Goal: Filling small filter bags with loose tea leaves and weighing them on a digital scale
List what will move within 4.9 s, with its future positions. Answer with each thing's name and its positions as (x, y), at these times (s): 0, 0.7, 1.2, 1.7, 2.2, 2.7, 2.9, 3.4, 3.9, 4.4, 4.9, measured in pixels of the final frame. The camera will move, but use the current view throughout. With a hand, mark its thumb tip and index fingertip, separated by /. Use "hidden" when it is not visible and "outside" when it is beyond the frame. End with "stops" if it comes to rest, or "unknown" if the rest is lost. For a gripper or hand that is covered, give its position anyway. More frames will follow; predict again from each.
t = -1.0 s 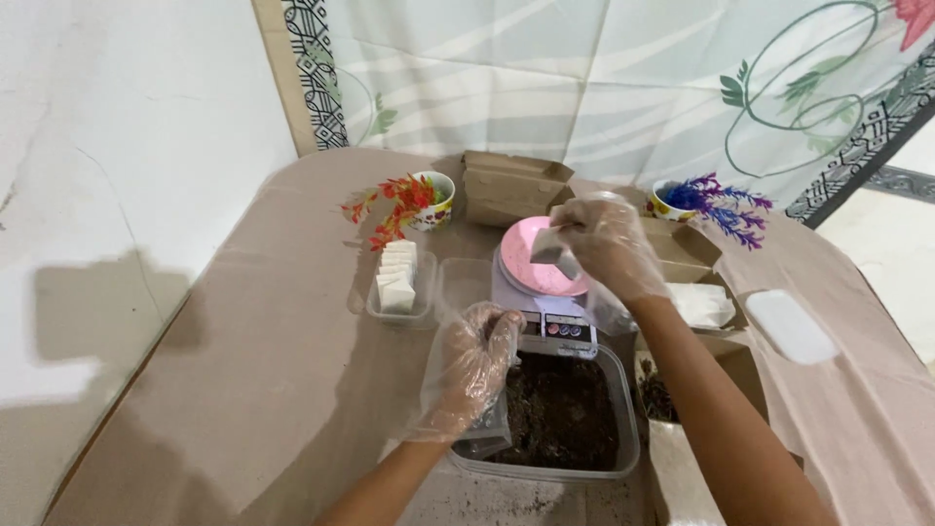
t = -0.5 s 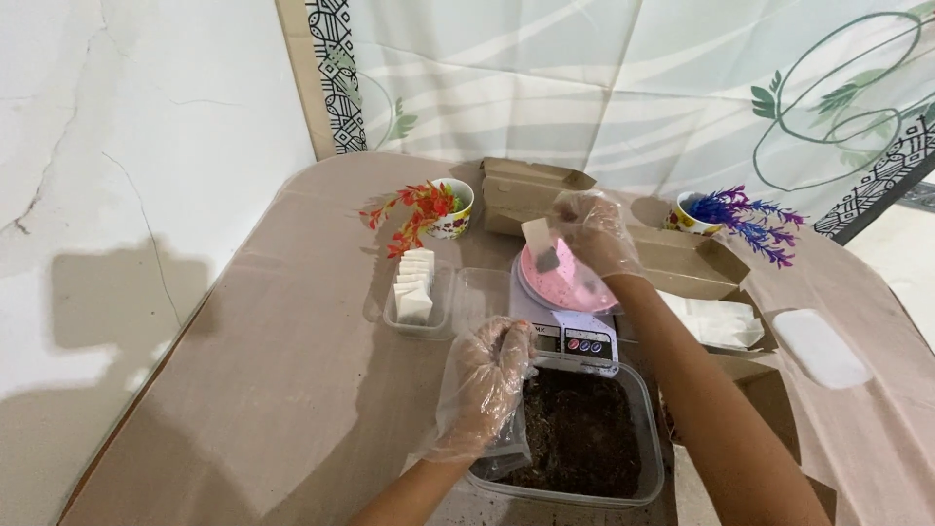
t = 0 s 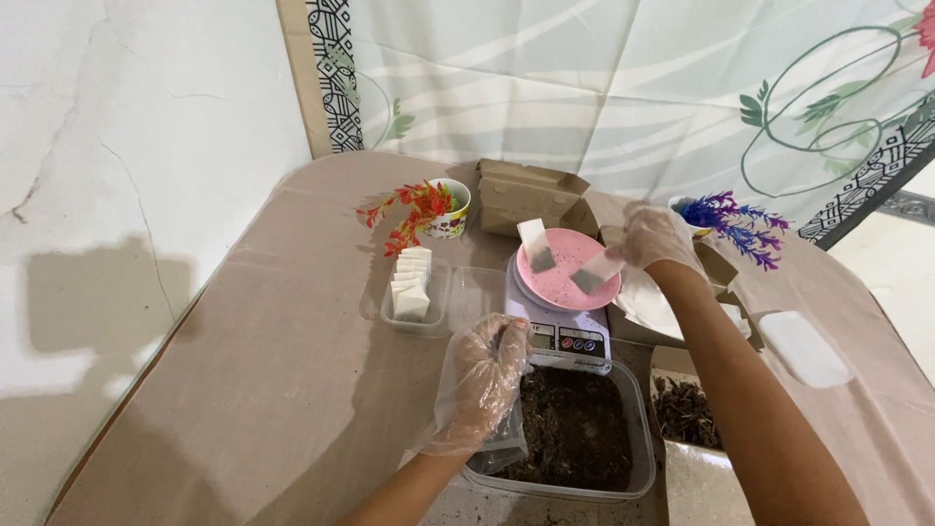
white filter bag with tea: (595, 272) (590, 271) (594, 264) (568, 251) (528, 254) (526, 265) stops
left hand: (521, 324)/(526, 332) (513, 326)/(525, 334) (518, 322)/(526, 337) (516, 324)/(527, 339) (520, 321)/(529, 339) (519, 325)/(527, 339) (508, 305)/(529, 331) (583, 348)/(584, 348) (555, 343)/(556, 320) (581, 356)/(589, 347) (540, 318)/(536, 317)
right hand: (606, 256)/(629, 240) (593, 259)/(632, 238) (600, 258)/(620, 246) (578, 244)/(569, 241) (533, 249)/(526, 246) (563, 224)/(555, 218) (619, 309)/(580, 279) (584, 348)/(562, 319) (554, 338)/(532, 321) (598, 333)/(553, 283) (610, 352)/(561, 289)

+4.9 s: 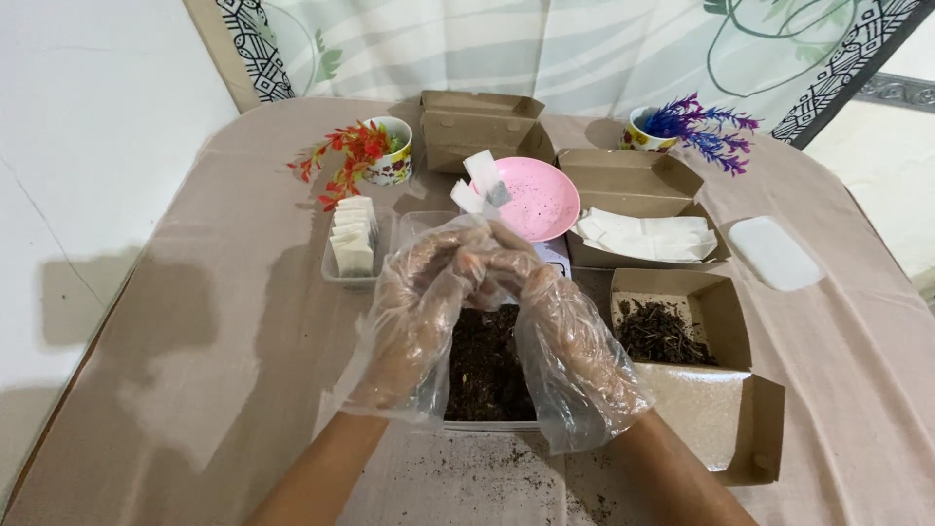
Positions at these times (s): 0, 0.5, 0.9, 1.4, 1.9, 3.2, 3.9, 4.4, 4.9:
left hand: (458, 253)/(462, 254) (457, 230)/(466, 255) (474, 274)/(493, 259) (497, 282)/(491, 312) (566, 383)/(568, 344) (424, 242)/(470, 258) (393, 241)/(466, 250) (392, 240)/(466, 257) (389, 245)/(459, 261)
right hand: (543, 281)/(495, 221) (544, 270)/(493, 221) (471, 241)/(458, 247) (517, 202)/(483, 209) (596, 205)/(583, 176) (595, 290)/(592, 274) (529, 328)/(528, 331) (552, 331)/(545, 336) (567, 316)/(532, 312)

